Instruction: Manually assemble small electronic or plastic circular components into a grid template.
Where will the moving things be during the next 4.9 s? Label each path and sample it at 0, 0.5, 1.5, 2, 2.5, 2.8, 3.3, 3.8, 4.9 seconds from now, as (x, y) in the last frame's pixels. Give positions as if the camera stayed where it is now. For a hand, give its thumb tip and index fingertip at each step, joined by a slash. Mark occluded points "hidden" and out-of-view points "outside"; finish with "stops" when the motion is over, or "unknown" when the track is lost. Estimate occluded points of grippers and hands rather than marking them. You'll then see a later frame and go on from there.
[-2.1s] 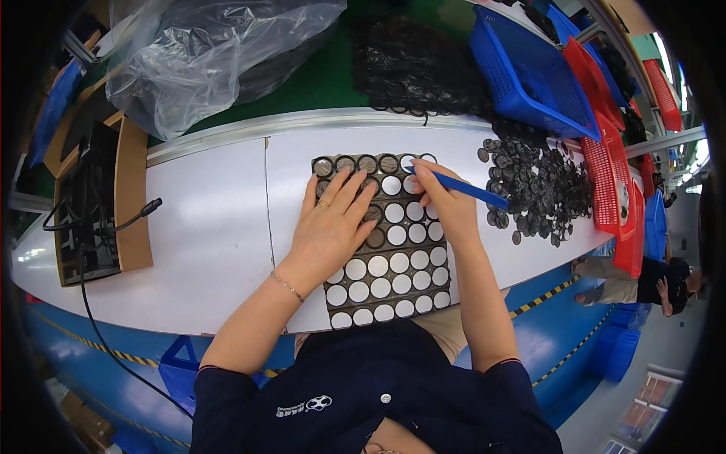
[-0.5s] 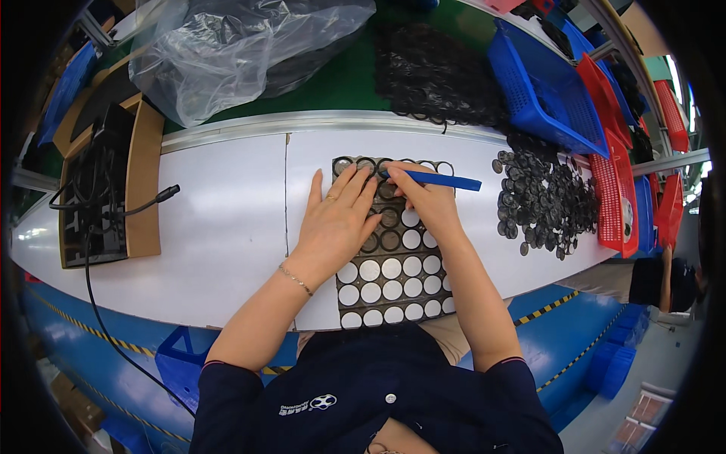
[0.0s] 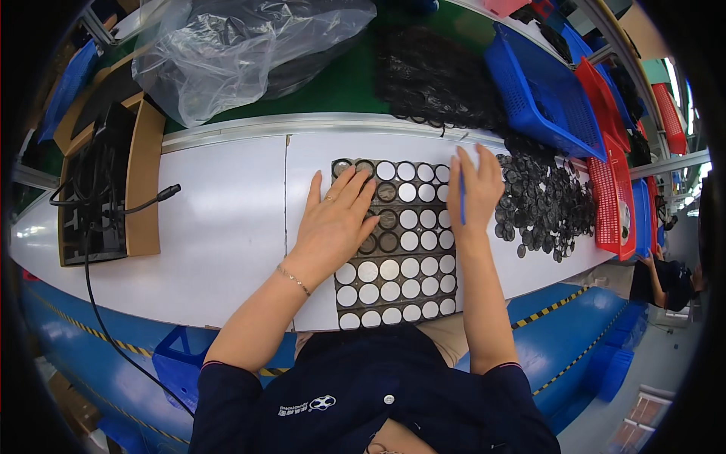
blue pry tool: (463, 195) (436, 206) (501, 222) (437, 236) (391, 276) (498, 247) (434, 261) (507, 253) (495, 244)
right hand: (441, 165)/(448, 153) (390, 195)/(385, 191) (481, 192)/(486, 180) (391, 223)/(385, 216) (394, 230)/(398, 214) (464, 222)/(463, 212) (390, 248)/(385, 239) (492, 219)/(497, 207) (478, 215)/(482, 202)

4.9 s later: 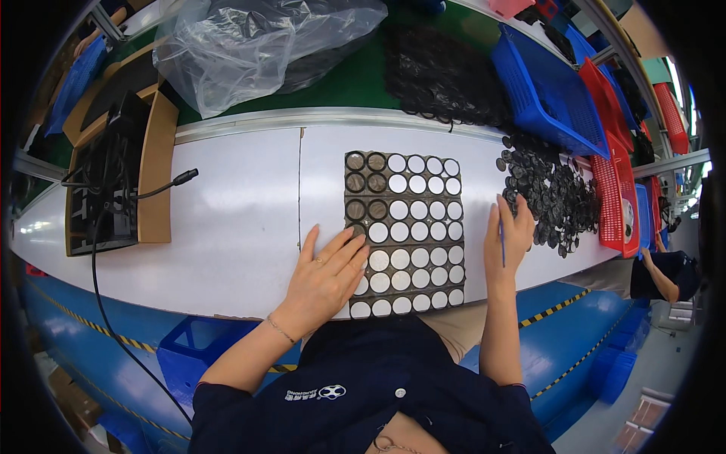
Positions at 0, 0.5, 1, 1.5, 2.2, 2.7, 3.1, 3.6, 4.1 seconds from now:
blue pry tool: (501, 236) (430, 224) (426, 226) (426, 227) (508, 222) (422, 194) (377, 238) (431, 175) (424, 170)
left hand: (356, 272)/(364, 249) (354, 254)/(357, 221) (355, 254)/(357, 220) (354, 254)/(357, 221) (353, 240)/(356, 210) (352, 222)/(355, 192) (352, 222)/(355, 192) (352, 209)/(351, 172) (353, 209)/(351, 172)
right hand: (485, 208)/(489, 195) (382, 215)/(378, 209) (379, 216)/(377, 208) (379, 216)/(376, 208) (476, 190)/(478, 181) (378, 186)/(375, 182) (366, 200)/(369, 182) (386, 164)/(381, 161) (380, 165)/(376, 164)

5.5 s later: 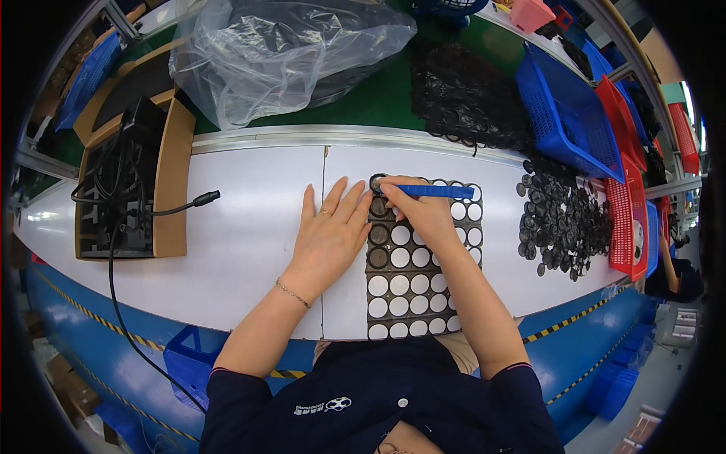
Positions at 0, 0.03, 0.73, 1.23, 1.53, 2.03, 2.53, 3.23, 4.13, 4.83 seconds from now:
blue pry tool: (430, 191) (430, 191) (445, 221) (408, 242) (517, 226) (431, 246) (413, 264) (435, 274) (393, 318) (500, 298)
black round disc: (379, 207) (379, 207) (379, 206) (379, 206) (498, 156) stops
left hand: (365, 227)/(368, 195) (365, 227)/(368, 196) (359, 242)/(362, 210) (359, 248)/(364, 219) (361, 247)/(366, 217) (356, 273)/(363, 243) (359, 275)/(366, 246) (350, 289)/(363, 268) (349, 289)/(362, 268) (409, 293)/(423, 272)
right hand: (386, 189)/(381, 186) (385, 190)/(381, 186) (399, 209)/(393, 203) (380, 220)/(380, 206) (503, 201)/(507, 191) (384, 238)/(380, 232) (378, 247)/(378, 235) (391, 264)/(384, 253) (373, 274)/(373, 260) (473, 272)/(475, 263)

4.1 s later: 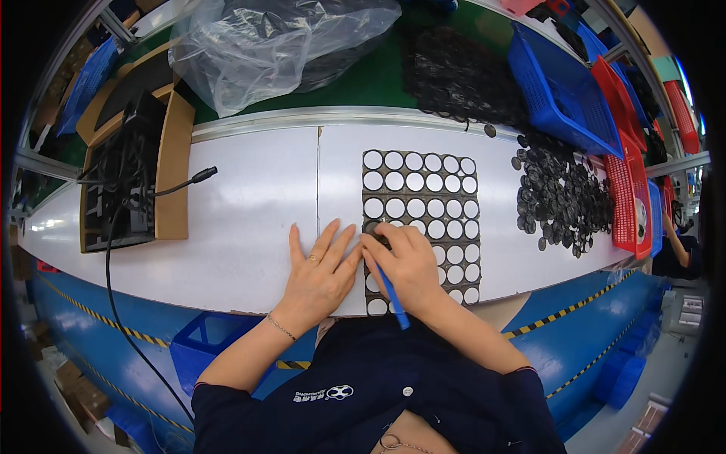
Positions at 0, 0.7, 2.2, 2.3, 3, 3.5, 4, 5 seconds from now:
blue pry tool: (391, 293) (501, 272) (495, 249) (494, 248) (478, 251) (496, 218) (482, 227) (503, 201)
left hand: (348, 268)/(359, 245) (407, 268)/(421, 247) unknown
right hand: (370, 250)/(368, 235) (472, 246)/(473, 237) (467, 223)/(468, 214) (467, 223)/(468, 214) (477, 210)/(482, 199) (466, 194)/(464, 187) (458, 199)/(462, 188) (475, 174)/(473, 167)

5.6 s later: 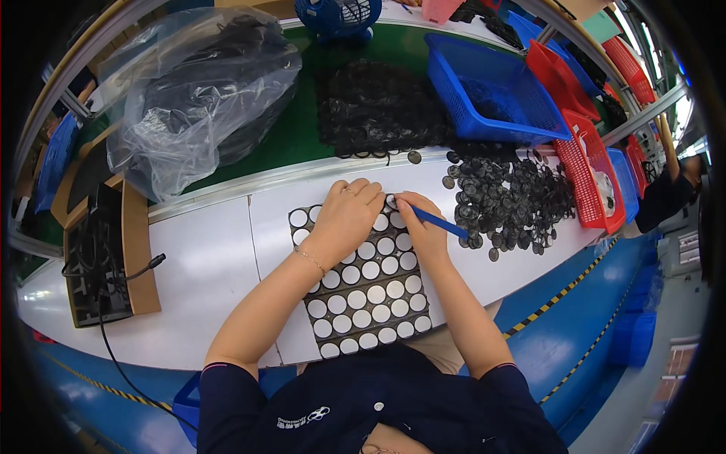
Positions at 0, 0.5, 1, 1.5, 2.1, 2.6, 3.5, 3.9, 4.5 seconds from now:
blue pry tool: (436, 220) (432, 220) (415, 236) (424, 225) (422, 227) (395, 253) (423, 250) (458, 232) (413, 249)
left hand: (371, 211)/(380, 197) (366, 230)/(381, 210) (365, 230)/(379, 210) (360, 244)/(366, 219) (361, 243)/(367, 219) (360, 244)/(365, 220) (364, 265)/(369, 238) (364, 266)/(370, 237) (353, 274)/(354, 244)
right hand: (399, 205)/(397, 199) (397, 207)/(396, 202) (407, 200)/(409, 187) (384, 213)/(381, 207) (381, 215)/(379, 207) (382, 211)/(381, 197) (383, 238)/(382, 228) (431, 204)/(432, 193) (370, 239)/(366, 232)

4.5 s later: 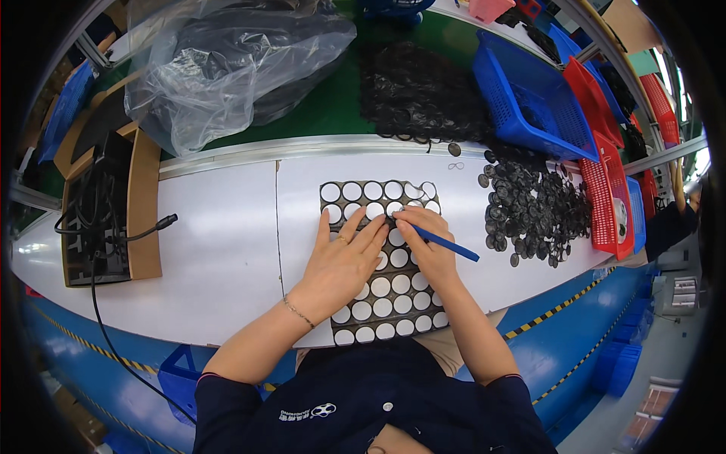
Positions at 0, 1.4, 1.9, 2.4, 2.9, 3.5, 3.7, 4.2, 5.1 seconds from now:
blue pry tool: (442, 242) (410, 241) (450, 271) (442, 267) (467, 263) (443, 291) (415, 317) (431, 293) (439, 266)
left hand: (376, 259)/(383, 228) (377, 238)/(377, 208) (374, 262)/(378, 230) unknown
right hand: (400, 225)/(397, 217) (394, 200)/(392, 186) (411, 247)/(406, 239) (400, 250)/(397, 241) (442, 226)/(444, 212) (401, 273)/(399, 263) (397, 274)/(395, 259) (387, 276)/(383, 266) (398, 243)/(394, 231)

